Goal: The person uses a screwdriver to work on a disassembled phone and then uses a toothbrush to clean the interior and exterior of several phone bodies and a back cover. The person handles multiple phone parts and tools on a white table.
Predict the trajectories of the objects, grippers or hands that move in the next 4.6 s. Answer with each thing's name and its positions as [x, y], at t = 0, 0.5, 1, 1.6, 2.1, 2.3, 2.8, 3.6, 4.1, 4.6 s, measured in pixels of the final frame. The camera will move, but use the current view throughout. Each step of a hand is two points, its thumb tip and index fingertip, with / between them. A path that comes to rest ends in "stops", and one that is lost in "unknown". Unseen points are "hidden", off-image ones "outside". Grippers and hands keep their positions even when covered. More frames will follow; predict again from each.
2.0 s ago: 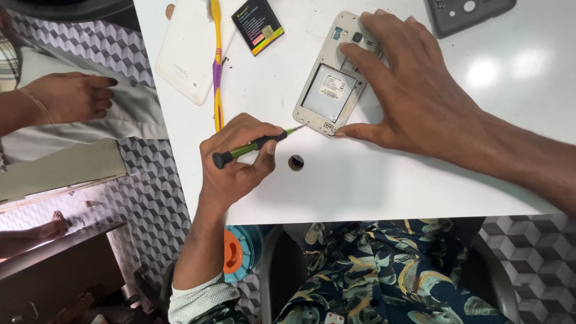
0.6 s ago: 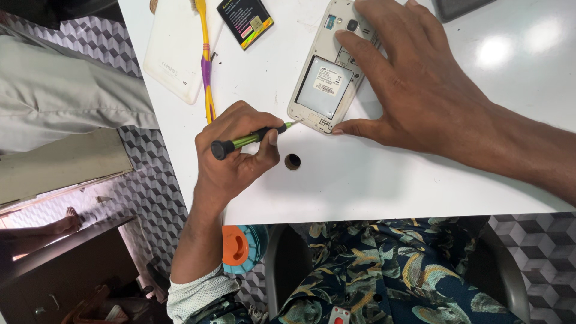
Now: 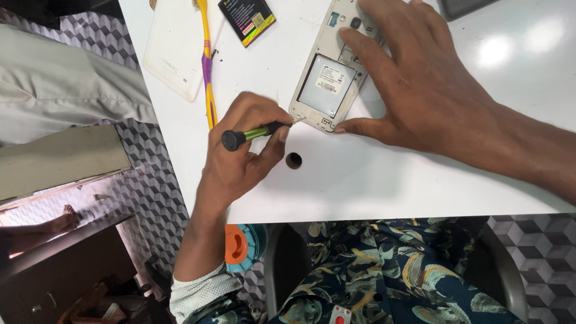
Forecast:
green and black screwdriver: [259, 132] [271, 115] [261, 116] [262, 123] [256, 129] [257, 119] [262, 116] [263, 123] [259, 128] [269, 121]
left hand: [288, 129]/[287, 117] [290, 126]/[243, 102] [285, 128]/[235, 111] [285, 129]/[236, 125] [275, 139]/[233, 123] [290, 117]/[232, 107] [283, 123]/[232, 117] [290, 118]/[235, 108] [285, 125]/[227, 122] [296, 121]/[252, 106]
right hand: [346, 135]/[348, 37] [348, 140]/[348, 38] [347, 142]/[342, 31] [345, 139]/[345, 27] stops

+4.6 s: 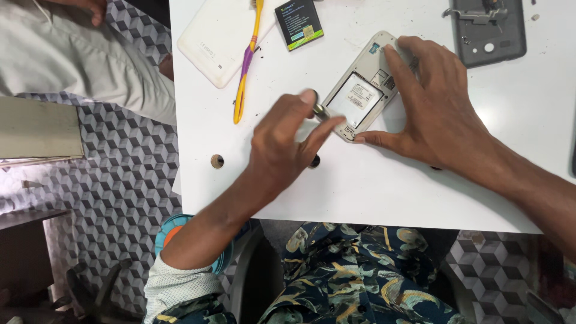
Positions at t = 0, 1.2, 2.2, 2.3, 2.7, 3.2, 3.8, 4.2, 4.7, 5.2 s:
green and black screwdriver: [320, 110] [316, 118] [313, 105] [315, 111] [313, 113] [311, 108] [315, 114] [309, 110] [220, 85] [284, 44]
left hand: [335, 118]/[317, 90] [319, 127]/[311, 93] [319, 117]/[303, 84] [332, 128]/[304, 95] [320, 122]/[304, 84] [322, 119]/[308, 78] [325, 122]/[302, 90] [317, 123]/[305, 91] [237, 86]/[169, 79] [299, 58]/[247, 20]
right hand: [362, 148]/[388, 54] [360, 150]/[389, 56] [359, 150]/[388, 59] [358, 151]/[389, 58] [358, 151]/[387, 58] [360, 150]/[388, 60] [361, 151]/[388, 60] [361, 152]/[390, 62] [371, 133]/[383, 79] [356, 190]/[376, 178]

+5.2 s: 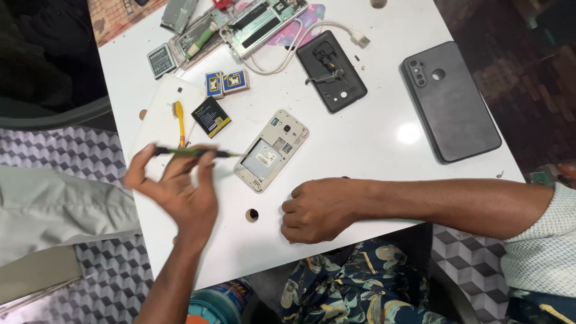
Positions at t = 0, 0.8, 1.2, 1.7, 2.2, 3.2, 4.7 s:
green and black screwdriver: [191, 152] [288, 72] [289, 72] [290, 70] [288, 68] [192, 193] [205, 191]
white phone body with empty battery bay: [271, 150] [271, 150] [271, 150] [271, 150] [271, 150] [275, 163] [276, 164]
left hand: [209, 155]/[155, 149] [296, 78]/[267, 53] [296, 78]/[269, 53] [297, 78]/[268, 51] [295, 76]/[261, 49] [212, 194]/[161, 190] [226, 194]/[179, 190]
right hand: [294, 236]/[307, 221] [301, 232]/[310, 223] [298, 233]/[311, 223] [298, 233]/[309, 223] [300, 231]/[310, 221] [283, 190]/[267, 139] [286, 192]/[270, 144]

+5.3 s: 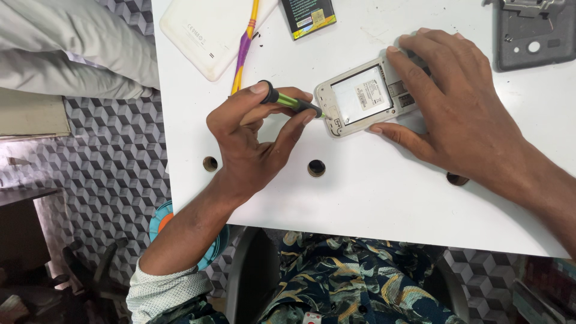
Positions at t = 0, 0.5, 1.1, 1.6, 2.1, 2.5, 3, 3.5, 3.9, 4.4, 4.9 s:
green and black screwdriver: [292, 103] [290, 101] [283, 99] [292, 95] [302, 95] [289, 90] [327, 151] [320, 155] [317, 145] [298, 136] [306, 135]
white phone body with empty battery bay: [376, 92] [375, 93] [375, 92] [377, 91] [390, 85] [390, 85] [390, 85] [390, 85] [390, 85] [390, 85] [385, 87]
left hand: [310, 115]/[263, 89] [308, 114]/[263, 88] [302, 110]/[256, 84] [307, 104]/[253, 74] [313, 109]/[265, 82] [301, 100]/[255, 65] [352, 159]/[360, 148] [358, 168]/[369, 160] [357, 158]/[364, 156] [317, 136]/[319, 114] [318, 132]/[323, 115]

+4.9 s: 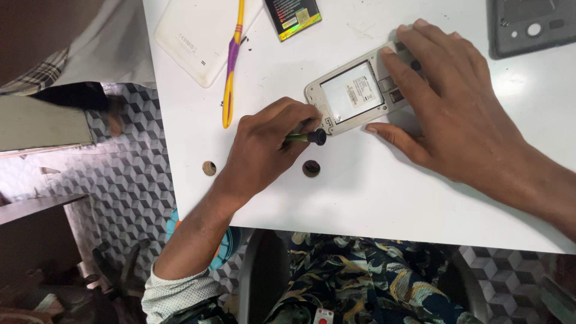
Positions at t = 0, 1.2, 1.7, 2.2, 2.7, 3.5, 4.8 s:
green and black screwdriver: [299, 138] [297, 137] [302, 127] [297, 125] [316, 156] [314, 174] [311, 241]
white phone body with empty battery bay: [370, 86] [368, 87] [369, 86] [368, 90] [368, 91] [370, 90] [411, 54]
black phone with exposed yellow-edged battery: hidden hidden hidden [43, 131] [43, 131] [43, 131] [232, 22]
left hand: [312, 134]/[314, 117] [310, 132]/[316, 113] [313, 130]/[312, 113] [307, 125]/[312, 106] [313, 160]/[318, 144] [314, 178]/[304, 165] [322, 228]/[304, 222]
right hand: [373, 136]/[388, 57] [374, 140]/[388, 60] [376, 138]/[390, 58] [378, 135]/[390, 63] [393, 127]/[394, 57] [401, 113]/[397, 40] [278, 61]/outside

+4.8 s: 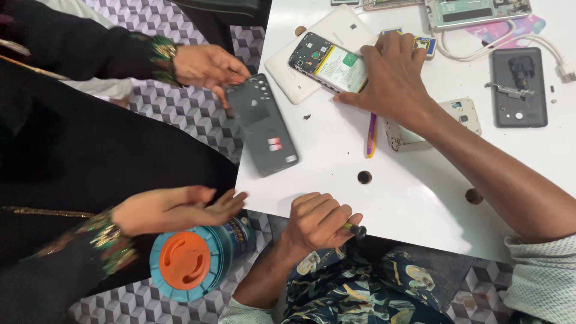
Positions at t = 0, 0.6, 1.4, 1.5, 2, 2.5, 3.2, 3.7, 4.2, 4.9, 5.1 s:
green and black screwdriver: [349, 227] [350, 227] [275, 184] [269, 169] [274, 140] [294, 129] [298, 103] [289, 99] [293, 109] [294, 109] [300, 111]
black phone with exposed yellow-edged battery: [337, 67] [335, 71] [377, 80] [391, 91] [403, 120] [420, 121] [413, 118] stops
dark back cover with red sticker: [262, 124] [262, 124] [262, 124] [262, 124] [310, 137] [323, 140] [330, 126] stops
left hand: [363, 213]/[343, 213] [367, 209]/[347, 212] [290, 170]/[291, 174] [282, 161]/[282, 164] [286, 137]/[275, 134] [299, 130]/[291, 124] [307, 104]/[302, 97] [295, 100]/[292, 91] [302, 110]/[294, 96] [297, 111]/[290, 106] [299, 114]/[292, 112]
right hand: [340, 105]/[366, 57] [340, 103]/[366, 67] [385, 122]/[413, 83] [399, 139]/[431, 101] [411, 170]/[441, 130] [417, 176]/[448, 132] [415, 180]/[443, 135] [417, 179]/[443, 136] [420, 179]/[445, 138] stops

